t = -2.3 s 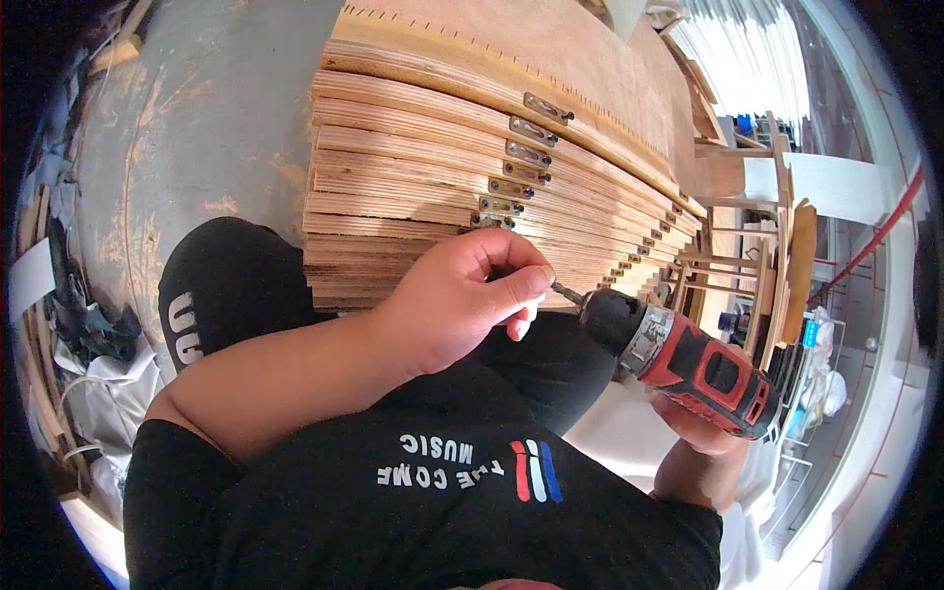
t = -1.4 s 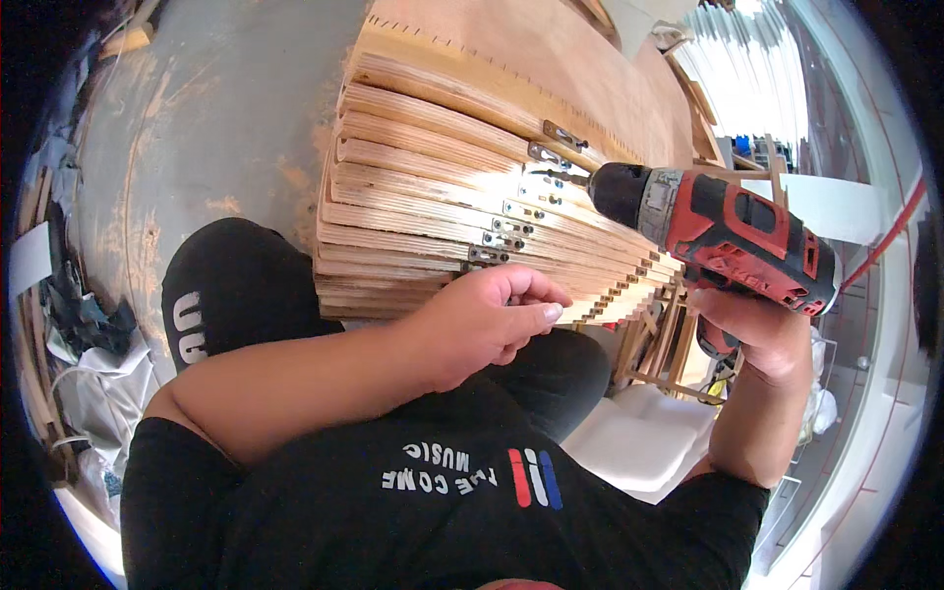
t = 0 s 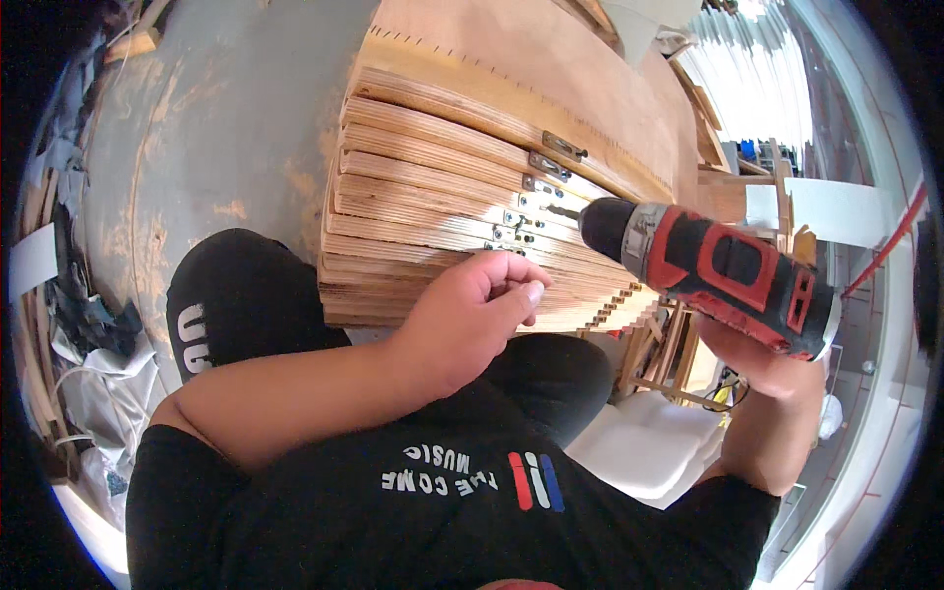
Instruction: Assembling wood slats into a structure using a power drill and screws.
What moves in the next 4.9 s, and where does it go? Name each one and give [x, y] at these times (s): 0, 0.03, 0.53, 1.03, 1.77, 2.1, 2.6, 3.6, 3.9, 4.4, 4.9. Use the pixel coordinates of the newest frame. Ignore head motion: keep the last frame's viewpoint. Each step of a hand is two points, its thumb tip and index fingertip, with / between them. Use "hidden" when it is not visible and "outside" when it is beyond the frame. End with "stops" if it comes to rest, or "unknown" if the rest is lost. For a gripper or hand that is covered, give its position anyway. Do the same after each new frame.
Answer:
red and black cordless drill: [711, 271] [712, 278] [658, 285] [666, 309] [696, 369] [709, 376] [702, 353] [715, 220] [724, 206] stops
handful of black screws: hidden hidden hidden hidden hidden [504, 281] [501, 277] [512, 308] stops
black screw: hidden hidden hidden hidden hidden hidden [554, 291] [526, 184] stops
left hand: [537, 297]/[549, 291] [534, 292]/[548, 286] [512, 258]/[527, 247] [506, 233]/[518, 262] [541, 269]/[544, 273] [548, 292]/[545, 294] [550, 307]/[553, 282] [565, 345]/[563, 315] [567, 345]/[565, 318] [568, 343]/[563, 320] [563, 339]/[557, 320]
right hand: [702, 332]/[714, 265] [702, 334]/[715, 268] [646, 340]/[650, 289] [649, 359]/[654, 304] [663, 406]/[677, 371] [667, 408]/[683, 375] [665, 411]/[675, 350] [714, 299]/[708, 225] [721, 290]/[716, 215] [732, 291]/[727, 216] [732, 287]/[729, 209]

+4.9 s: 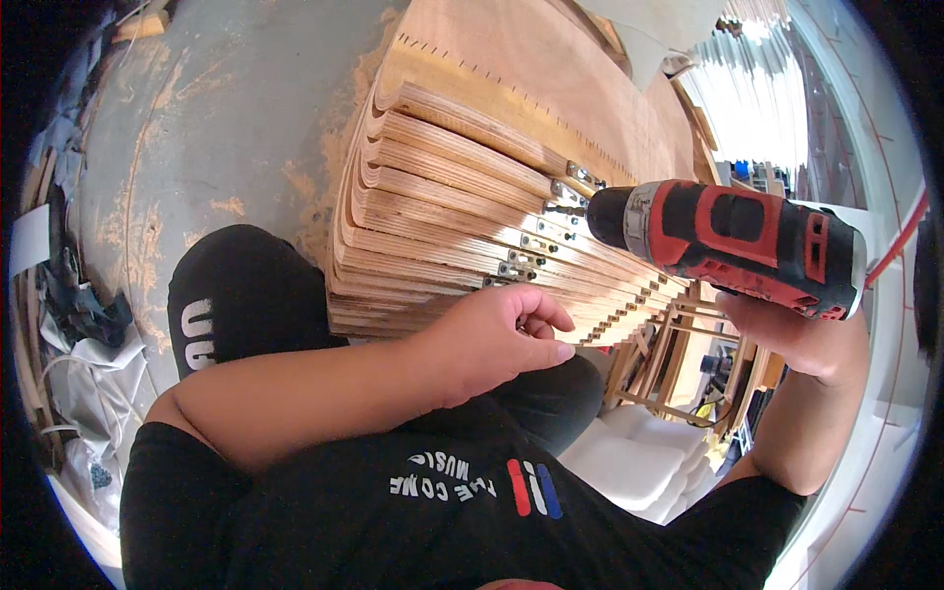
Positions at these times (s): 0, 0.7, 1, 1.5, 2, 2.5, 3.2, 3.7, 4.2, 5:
red and black cordless drill: [732, 240] [734, 248] [729, 242] [722, 242] [684, 239] [700, 299] [592, 382] [568, 407] [569, 395] [579, 379]
handful of black screws: [524, 324] [526, 325] [522, 323] [523, 320] hidden hidden [468, 364] [461, 382] [463, 396] hidden
curved plywood panel: [569, 106] [569, 106] [569, 106] [569, 106] [569, 106] [569, 106] [569, 106] [569, 106] [569, 106] [650, 146]
left hand: [572, 357]/[565, 338] [571, 355]/[567, 339] [570, 353]/[566, 337] [572, 350]/[567, 334] [568, 346]/[565, 336] [530, 330]/[557, 304] [451, 297]/[522, 303] [479, 379]/[513, 324] [480, 355]/[513, 332] [525, 92]/[481, 65]
right hand: [734, 316]/[738, 245] [734, 322]/[733, 252] [733, 321]/[733, 258] [725, 318]/[727, 257] [692, 303]/[688, 250] [662, 342]/[678, 293] [585, 416]/[563, 404] [556, 443]/[536, 428] [560, 427]/[539, 405] [563, 417]/[542, 394]

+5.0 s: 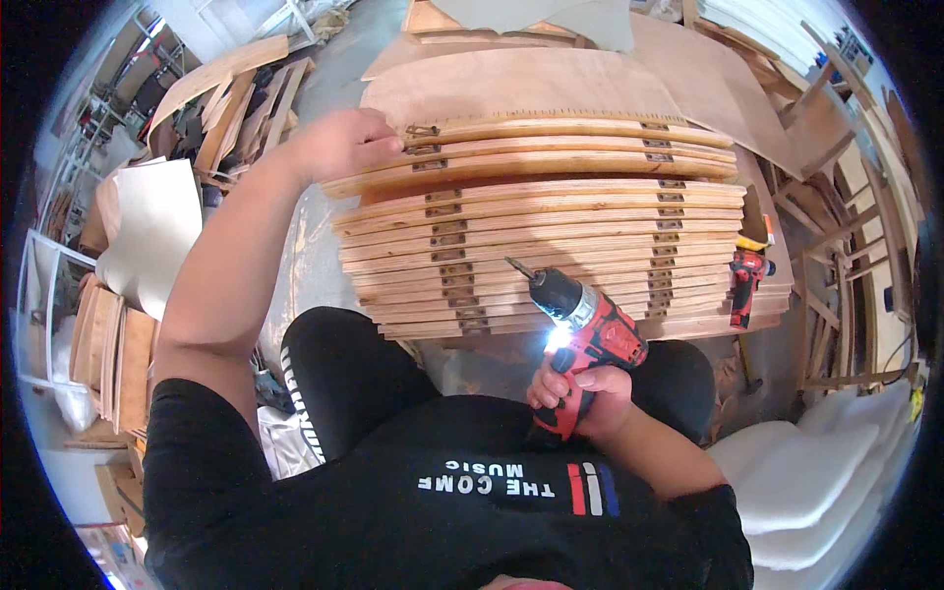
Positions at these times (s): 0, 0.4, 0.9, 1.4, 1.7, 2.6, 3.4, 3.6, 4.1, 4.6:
red and black cordless drill: [593, 333] [595, 337] [590, 327] [590, 326] [583, 322] [596, 322] [583, 366] [578, 374] [589, 382] [591, 376]
handful of black screws: hidden hidden hidden hidden hidden [454, 332] [446, 331] [444, 330] [439, 330] [427, 322]
curved plywood panel: [531, 91] [530, 98] [545, 106] [532, 114] stops
left hand: [397, 142]/[378, 145] [395, 171]/[388, 166] [380, 187]/[374, 174] [415, 157]/[422, 147] [407, 170]/[410, 154] [449, 316]/[475, 304] [438, 314]/[449, 316] [433, 317]/[443, 311] [429, 312]/[448, 325] [453, 317]/[460, 322]
right hand: [585, 381]/[551, 357] [586, 385]/[556, 372] [582, 378]/[553, 366] [585, 375]/[557, 369] [576, 371]/[544, 351] [581, 361]/[559, 340] [550, 409]/[547, 381] [550, 415]/[547, 392] [557, 421]/[550, 393] [563, 414]/[553, 390]

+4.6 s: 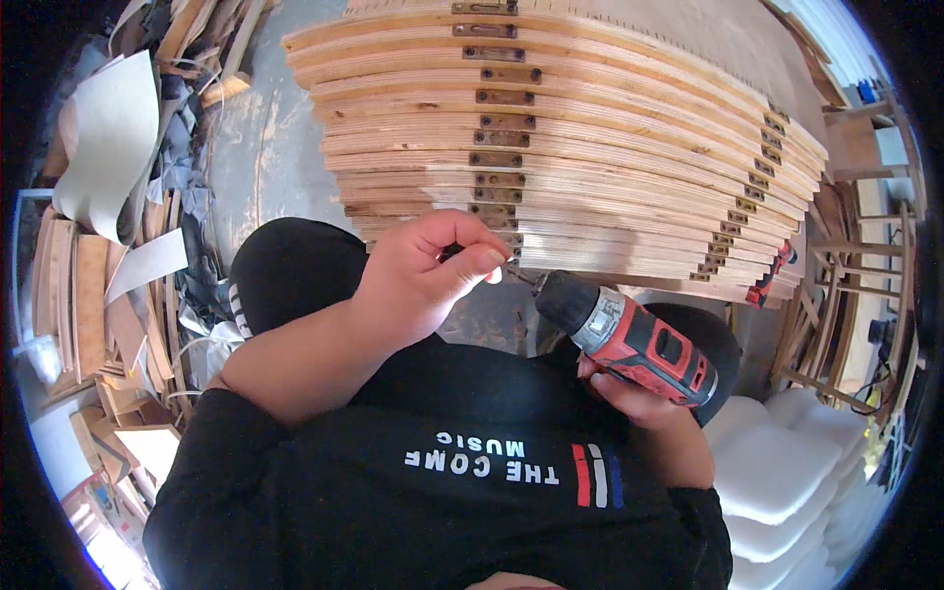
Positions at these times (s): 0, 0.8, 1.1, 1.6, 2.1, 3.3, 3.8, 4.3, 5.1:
red and black cordless drill: [637, 344] [646, 326] [775, 241] outside outside outside outside [630, 65] [509, 25]
handful of black screws: [450, 254] [473, 230] hidden hidden hidden hidden hidden [340, 44] hidden
black screw: [503, 267] [534, 249] [554, 82] [509, 7] [493, 18] [475, 22] hidden hidden hidden
left hand: [493, 253]/[496, 258] [522, 239]/[519, 236] [501, 161]/[494, 145] [364, 33]/[362, 42] [355, 25]/[339, 48] [352, 24]/[330, 51] [351, 17]/[336, 49] [313, 35]/[332, 17] [244, 29]/[264, 18]
right hand: [597, 382]/[591, 353] [592, 368]/[590, 336] [712, 333]/[711, 241] [799, 98]/[739, 3] [765, 62]/outside outside [735, 26]/outside [568, 177]/[568, 99] [437, 205]/[463, 83]

